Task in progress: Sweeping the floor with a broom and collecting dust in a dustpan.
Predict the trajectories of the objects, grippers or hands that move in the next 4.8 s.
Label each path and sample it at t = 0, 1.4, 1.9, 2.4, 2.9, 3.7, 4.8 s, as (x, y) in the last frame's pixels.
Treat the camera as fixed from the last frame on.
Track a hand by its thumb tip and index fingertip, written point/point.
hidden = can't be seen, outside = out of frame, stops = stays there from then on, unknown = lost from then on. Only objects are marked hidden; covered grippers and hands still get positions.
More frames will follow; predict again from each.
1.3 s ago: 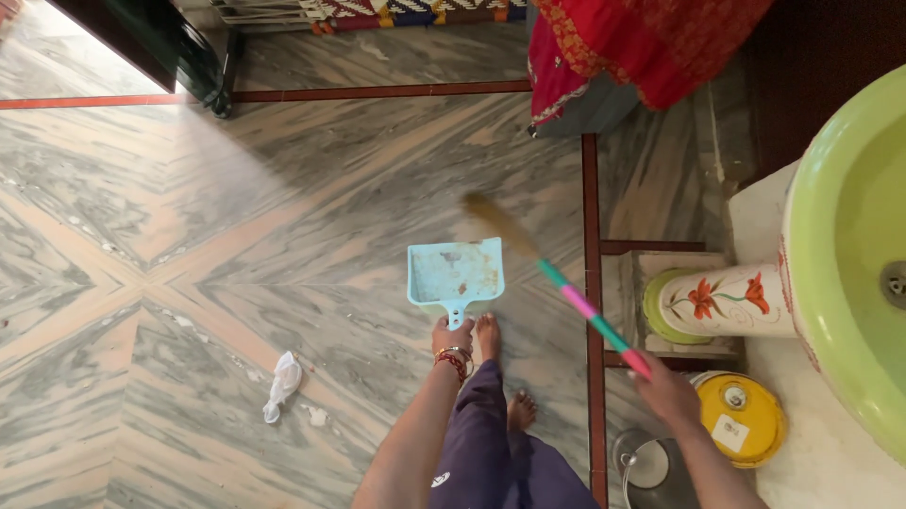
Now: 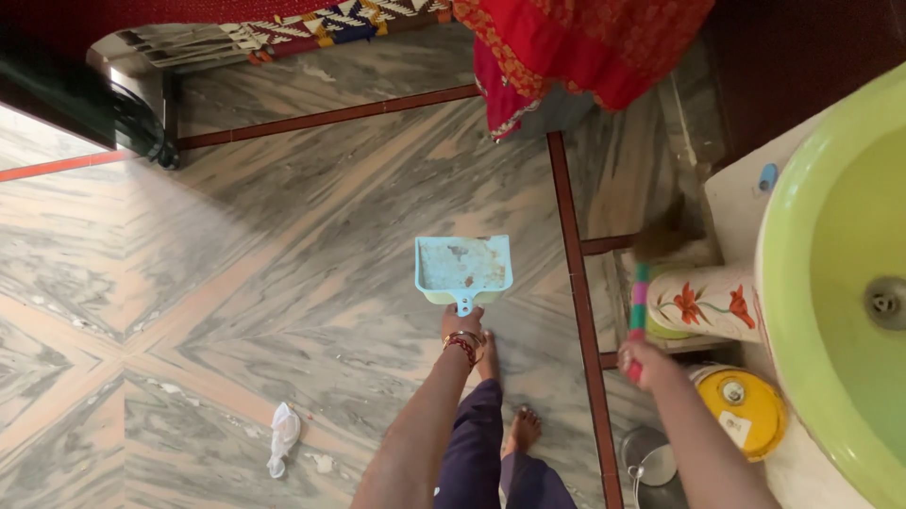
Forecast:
light blue dustpan: (463, 269) (482, 253) (485, 242) (534, 208) (610, 138) (698, 76) (720, 103)
broom with pink and green handle: (641, 283) (612, 243) (600, 230) (632, 202) (692, 143) (694, 125) (765, 74)
left hand: (481, 307)/(471, 308) (486, 291)/(480, 290) (486, 275)/(483, 278) (520, 241)/(517, 246) (591, 171)/(587, 176) (659, 80)/(657, 82) (679, 129)/(677, 121)
right hand: (618, 346)/(624, 347) (625, 360)/(641, 357) (650, 341)/(663, 333) (627, 281)/(637, 294) (660, 217)/(667, 229) (680, 195)/(683, 205) (754, 150)/(760, 154)

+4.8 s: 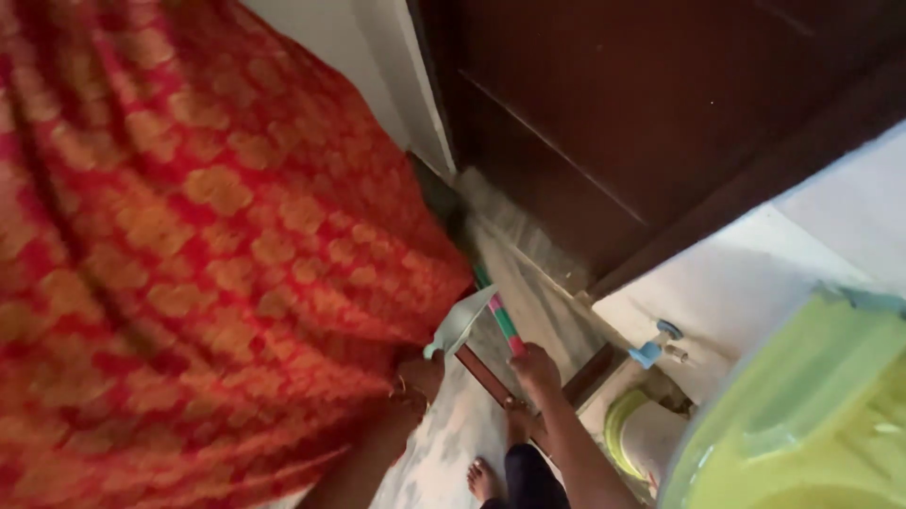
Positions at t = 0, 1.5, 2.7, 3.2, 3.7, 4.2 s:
light blue dustpan: (462, 320) (425, 308) (391, 355) (389, 352) (387, 350) (387, 374)
broom with pink and green handle: (483, 279) (490, 274) (466, 310) (448, 310) (491, 310) (433, 337)
left hand: (437, 367)/(433, 355) (414, 348)/(413, 349) (378, 390)/(381, 389) unknown
right hand: (510, 360)/(520, 354) (493, 322)/(490, 330) (478, 401)/(483, 399) (474, 384)/(478, 378) (493, 371)/(498, 372) (502, 390)/(497, 373)

